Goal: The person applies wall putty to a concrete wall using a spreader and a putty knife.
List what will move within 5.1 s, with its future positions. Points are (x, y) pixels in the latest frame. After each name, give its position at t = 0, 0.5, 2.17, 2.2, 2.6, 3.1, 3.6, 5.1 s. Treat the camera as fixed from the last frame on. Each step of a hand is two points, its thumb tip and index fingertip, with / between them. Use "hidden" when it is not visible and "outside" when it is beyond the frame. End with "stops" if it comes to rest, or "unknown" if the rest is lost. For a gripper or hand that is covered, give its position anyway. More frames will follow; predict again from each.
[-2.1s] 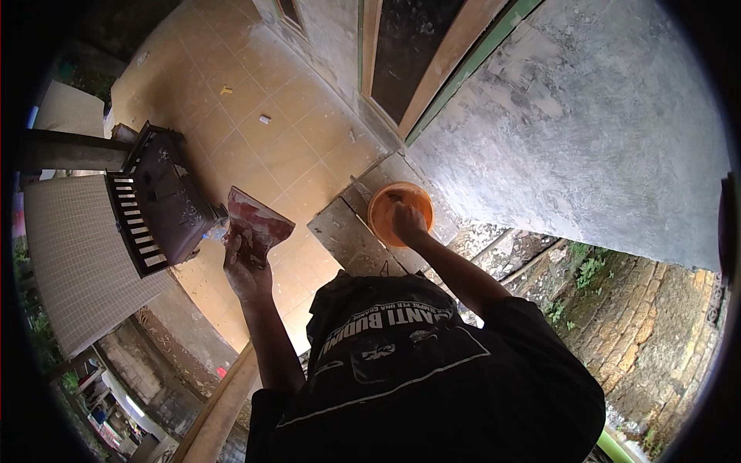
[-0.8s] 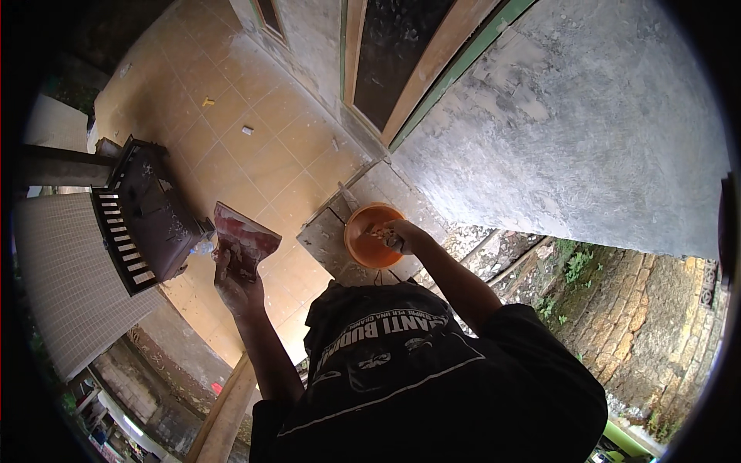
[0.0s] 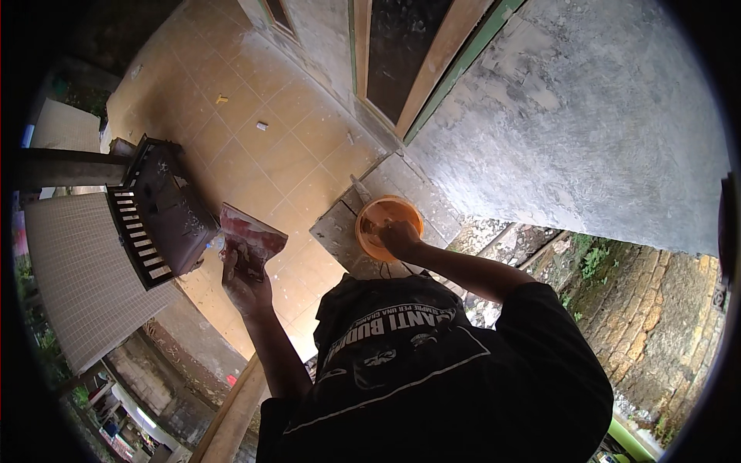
red plastic putty spreader: (251, 237) (257, 233) (326, 222) (326, 222) (362, 238) (365, 234) (367, 222) (403, 217)
metal putty knife: (380, 226) hidden (406, 239) (408, 239) (414, 237) (427, 240) (440, 226) (463, 212)
left hand: (233, 259)/(232, 247) (235, 246)/(235, 236) (303, 226)/(303, 212) (307, 225)/(308, 212) (348, 232)/(352, 224) (348, 222)/(355, 213) (352, 208)/(359, 198) (379, 198)/(390, 183)
right hand: (385, 239)/(387, 238) (392, 230)/(394, 229) (421, 255)/(424, 252) (420, 254)/(422, 253) (424, 257)/(419, 255) (446, 249)/(445, 237) (462, 232)/(452, 251) (480, 237)/(488, 221)

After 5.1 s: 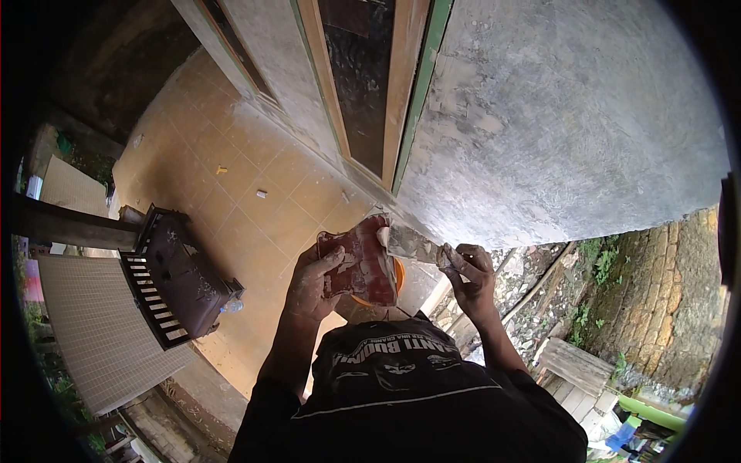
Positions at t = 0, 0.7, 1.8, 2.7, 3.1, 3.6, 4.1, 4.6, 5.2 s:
red plastic putty spreader: (362, 263) (410, 88) (509, 77) (531, 59) (458, 78) (483, 67) (511, 73) (520, 84) (538, 178)
metal putty knife: (424, 250) (485, 252) (504, 257) (509, 261) (509, 267) (518, 276) (518, 280) (518, 287) (522, 291)
left hand: (338, 251)/(348, 237) (404, 93)/(407, 91) (514, 101)/(511, 66) (539, 85)/(537, 49) (477, 102)/(463, 73) (503, 98)/(489, 63) (522, 102)/(515, 65) (526, 116)/(524, 80) (529, 192)/(535, 165)
right hand: (445, 270)/(447, 254) (490, 271)/(483, 277) (506, 275)/(499, 288) (510, 276)/(502, 288) (512, 284)/(505, 296) (519, 292)/(511, 307) (519, 295)/(511, 308) (518, 303)/(510, 313) (523, 308)/(514, 317)

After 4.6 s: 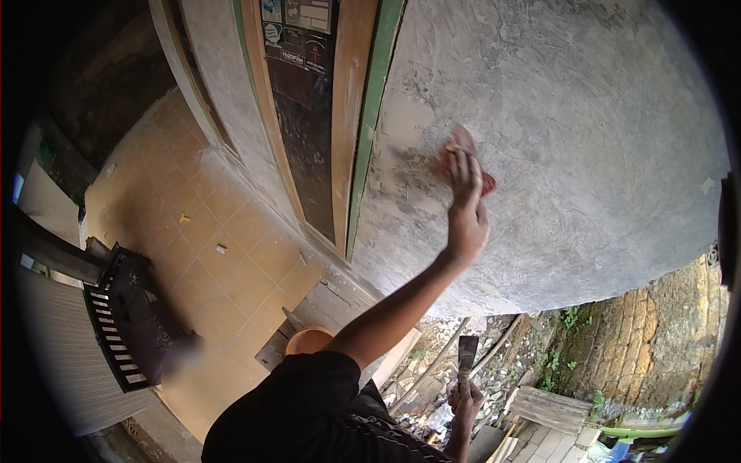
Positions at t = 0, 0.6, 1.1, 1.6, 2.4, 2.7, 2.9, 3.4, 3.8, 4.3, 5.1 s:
red plastic putty spreader: (463, 161) (483, 258) (465, 254) (479, 276) (406, 145) (397, 136) (474, 166) (534, 200) (372, 196) (310, 218) (360, 219)
metal putty knife: (465, 362) (470, 366) (472, 364) (467, 375) (461, 361) (463, 346) (457, 348) (454, 345) (448, 308) (387, 296) (457, 289)
left hand: (469, 196)/(466, 157) (474, 272)/(479, 246) (458, 274)/(457, 246) (474, 292)/(474, 268) (430, 190)/(417, 150) (423, 191)/(411, 141) (469, 207)/(476, 154) (513, 234)/(536, 190) (344, 206)/(344, 186) (283, 240)/(281, 210) (331, 206)/(339, 189)
right hand: (466, 378)/(457, 388) (471, 382)/(462, 391) (472, 381)/(465, 389) (469, 390)/(461, 398) (463, 377)/(455, 384) (462, 366)/(452, 368) (458, 365)/(449, 367) (455, 359)/(446, 366) (465, 333)/(449, 352) (415, 315)/(400, 335) (451, 311)/(459, 296)

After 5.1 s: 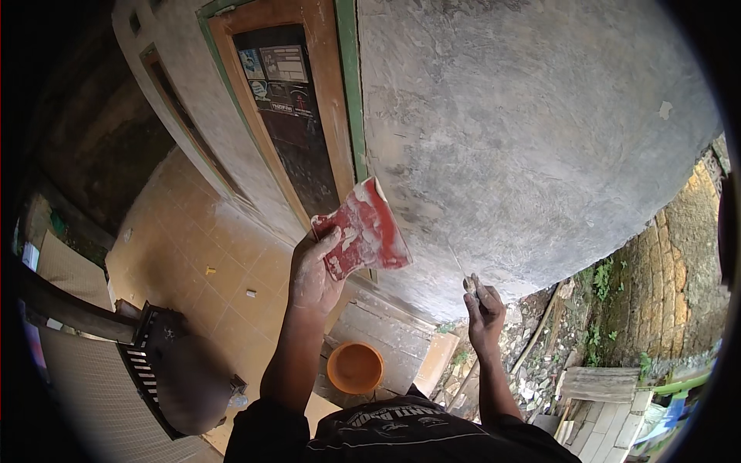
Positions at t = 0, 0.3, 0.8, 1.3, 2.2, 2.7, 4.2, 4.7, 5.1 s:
red plastic putty spreader: (364, 231) (365, 139) (450, 139) (461, 175) (348, 300) (271, 351) (263, 396) stops
metal putty knife: (465, 278) (484, 296) (493, 308) (488, 308) (410, 280) (361, 378) (367, 362) (354, 352) (354, 355)
left hand: (337, 226)/(342, 212) (380, 149)/(364, 128) (454, 160)/(443, 121) (466, 207)/(462, 175) (326, 307)/(329, 289) (266, 354)/(264, 345) (258, 405)/(254, 394) (257, 407)/(254, 395) (256, 410)/(253, 398)
right hand: (464, 298)/(469, 283) (483, 320)/(487, 309) (492, 333)/(492, 329) (489, 332)/(486, 336) (426, 309)/(422, 303) (370, 375)/(374, 374) (360, 365)/(366, 363) (362, 361)/(363, 357) (356, 358)/(358, 354)

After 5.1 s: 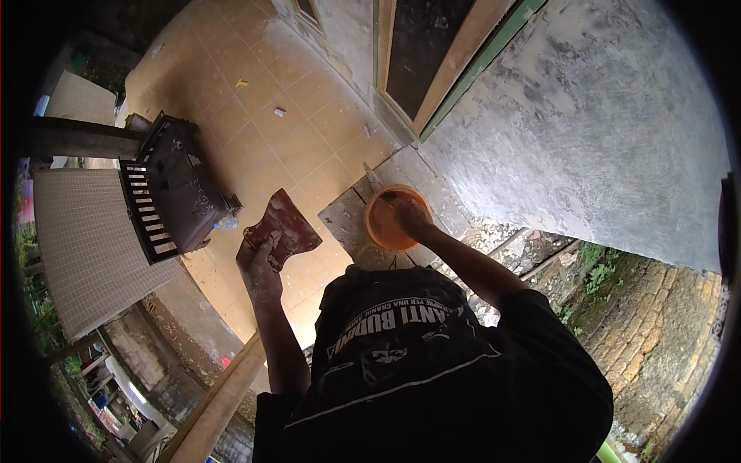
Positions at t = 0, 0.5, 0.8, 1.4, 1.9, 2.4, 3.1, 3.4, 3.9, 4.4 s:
metal putty knife: (394, 205) (391, 211) (391, 210) (390, 231) (385, 218) (395, 220) (400, 197) (396, 207) (402, 207) (395, 220)
left hand: (271, 242)/(270, 225) (272, 245)/(271, 227) (273, 242)/(274, 226) (276, 234)/(276, 215) (277, 232)/(277, 210) (275, 237)/(276, 220) stops
right hand: (396, 210)/(398, 206) (397, 219)/(398, 214) (395, 209)/(397, 219) (392, 220)/(390, 218) (385, 216)/(389, 214) (399, 220)/(398, 225) (405, 209)/(397, 198) (404, 220)/(400, 209) (407, 212)/(411, 210) (403, 219)/(400, 215)

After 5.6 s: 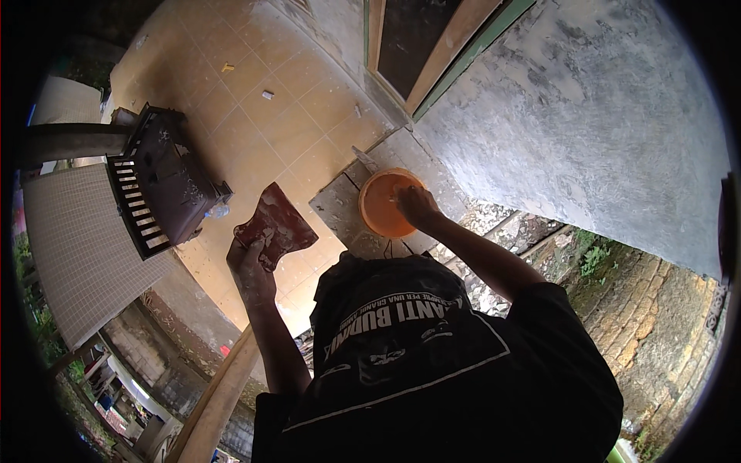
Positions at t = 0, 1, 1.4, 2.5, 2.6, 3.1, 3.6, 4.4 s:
red plastic putty spreader: (277, 225) (278, 226) (274, 228) (324, 217) (336, 219) (398, 218) (379, 207) (403, 213)
metal putty knife: (396, 197) (408, 194) (395, 215) (412, 216) (411, 222) (414, 220) (427, 226) (419, 220)
left hand: (261, 241)/(260, 223) (262, 241)/(265, 227) (259, 243)/(260, 229) (314, 220)/(315, 212) (327, 219)/(328, 211) (387, 227)/(390, 217) (374, 205)/(373, 196) (396, 227)/(405, 215)
right hand: (395, 205)/(397, 196) (404, 203)/(409, 205) (399, 210)/(398, 220) (432, 227)/(421, 231) (430, 232)/(420, 236) (423, 241)/(415, 238) (433, 253)/(430, 243) (439, 239)/(434, 228)

